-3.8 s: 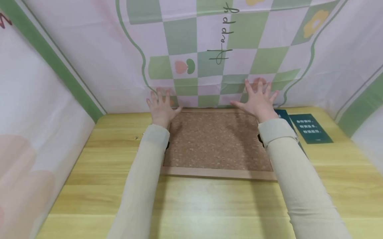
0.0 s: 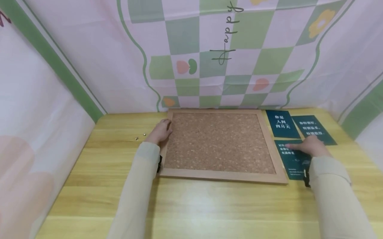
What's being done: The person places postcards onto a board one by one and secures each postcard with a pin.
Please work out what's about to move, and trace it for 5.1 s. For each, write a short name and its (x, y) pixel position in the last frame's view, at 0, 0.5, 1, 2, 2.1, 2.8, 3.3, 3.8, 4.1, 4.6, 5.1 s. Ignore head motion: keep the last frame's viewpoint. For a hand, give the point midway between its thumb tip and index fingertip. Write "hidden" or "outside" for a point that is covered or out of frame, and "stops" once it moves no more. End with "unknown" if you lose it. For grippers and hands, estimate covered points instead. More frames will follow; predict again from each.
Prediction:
dark green postcard with planet drawing: (294, 159) (297, 157) (286, 147) (263, 127) (258, 126) (221, 127) (204, 134) (194, 141) (191, 142) (186, 144) (184, 144)

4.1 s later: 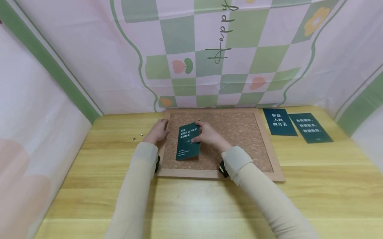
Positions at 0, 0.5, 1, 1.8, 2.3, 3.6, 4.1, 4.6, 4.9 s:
dark green postcard with planet drawing: (189, 141) (184, 143) (182, 144) (181, 144) stops
right hand: (202, 130) (197, 135) (194, 136) (193, 139) stops

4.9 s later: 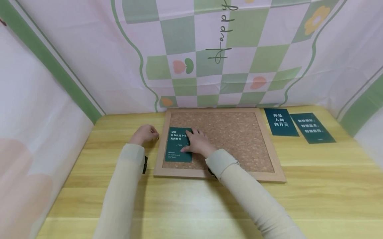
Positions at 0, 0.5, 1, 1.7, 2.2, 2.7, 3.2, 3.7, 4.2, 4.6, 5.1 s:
small gold pushpin: (157, 138) hidden hidden hidden (162, 131) (167, 128) (170, 127) (173, 127) (178, 126) stops
left hand: (165, 136) (166, 138) (165, 137) (167, 133) (171, 130) (174, 128) (178, 126) (181, 126) (186, 125) stops

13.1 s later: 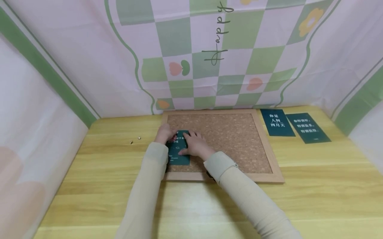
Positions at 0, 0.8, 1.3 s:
left hand: (185, 133) (185, 131) (175, 126)

